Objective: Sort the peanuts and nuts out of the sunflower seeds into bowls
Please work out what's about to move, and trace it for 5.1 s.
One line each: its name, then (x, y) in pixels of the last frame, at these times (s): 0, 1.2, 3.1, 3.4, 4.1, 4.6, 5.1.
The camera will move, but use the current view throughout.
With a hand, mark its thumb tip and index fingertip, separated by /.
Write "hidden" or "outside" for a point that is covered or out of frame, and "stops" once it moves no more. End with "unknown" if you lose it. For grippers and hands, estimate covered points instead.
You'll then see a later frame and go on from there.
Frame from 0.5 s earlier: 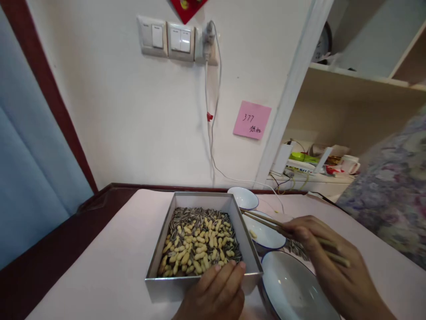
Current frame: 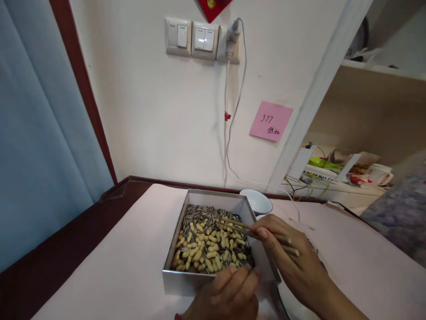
pair of wooden chopsticks: (260, 235) hidden hidden (331, 265) (248, 241) (343, 265) hidden

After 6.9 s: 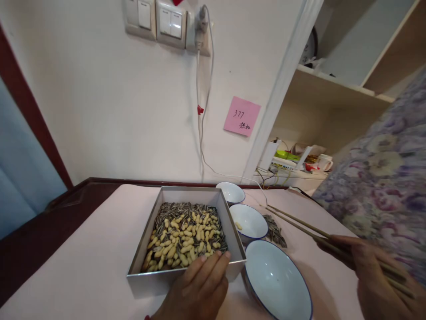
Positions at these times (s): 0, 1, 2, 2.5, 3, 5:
pair of wooden chopsticks: (338, 246) (200, 229) (212, 222) (245, 235) (281, 249) hidden
right hand: (352, 244)/(333, 242) (205, 216)/(199, 228) (219, 211)/(213, 219) unknown

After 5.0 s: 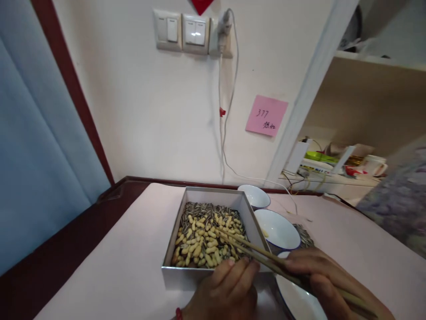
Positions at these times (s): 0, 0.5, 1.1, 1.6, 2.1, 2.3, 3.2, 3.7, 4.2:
pair of wooden chopsticks: hidden hidden (271, 263) (266, 260) (270, 262) (267, 253) (245, 241) hidden hidden

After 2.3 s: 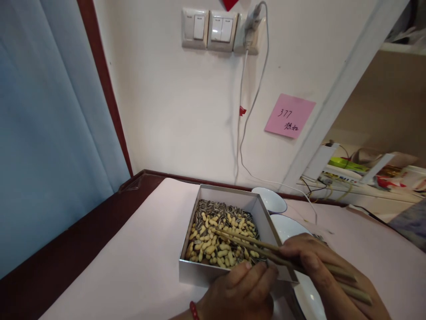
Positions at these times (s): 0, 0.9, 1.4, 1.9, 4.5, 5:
pair of wooden chopsticks: (290, 260) (266, 244) hidden hidden (334, 245) (331, 248)
right hand: (302, 255)/(283, 258) (271, 241)/(260, 236) unknown

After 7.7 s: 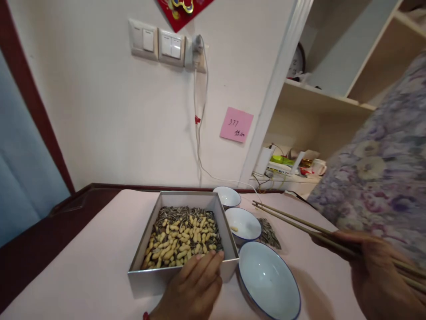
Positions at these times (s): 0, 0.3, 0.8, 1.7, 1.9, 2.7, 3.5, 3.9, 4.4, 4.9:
pair of wooden chopsticks: (336, 242) (320, 238) (198, 216) (307, 246) (340, 255) (207, 210) (232, 217) (247, 221) (202, 212) (281, 225)
right hand: (359, 237)/(336, 236) (333, 229)/(312, 230) (202, 207)/(199, 217) unknown

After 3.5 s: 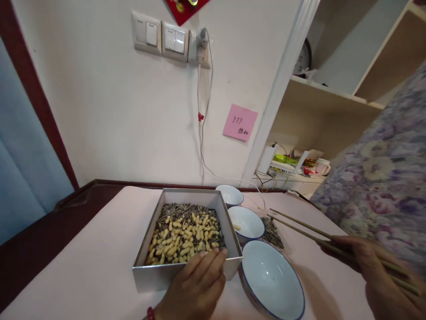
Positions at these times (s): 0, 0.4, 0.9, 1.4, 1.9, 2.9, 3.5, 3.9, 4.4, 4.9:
pair of wooden chopsticks: (237, 215) (252, 219) (206, 209) (288, 224) (314, 231) (223, 210) (221, 210) (273, 218) (320, 232) (220, 221)

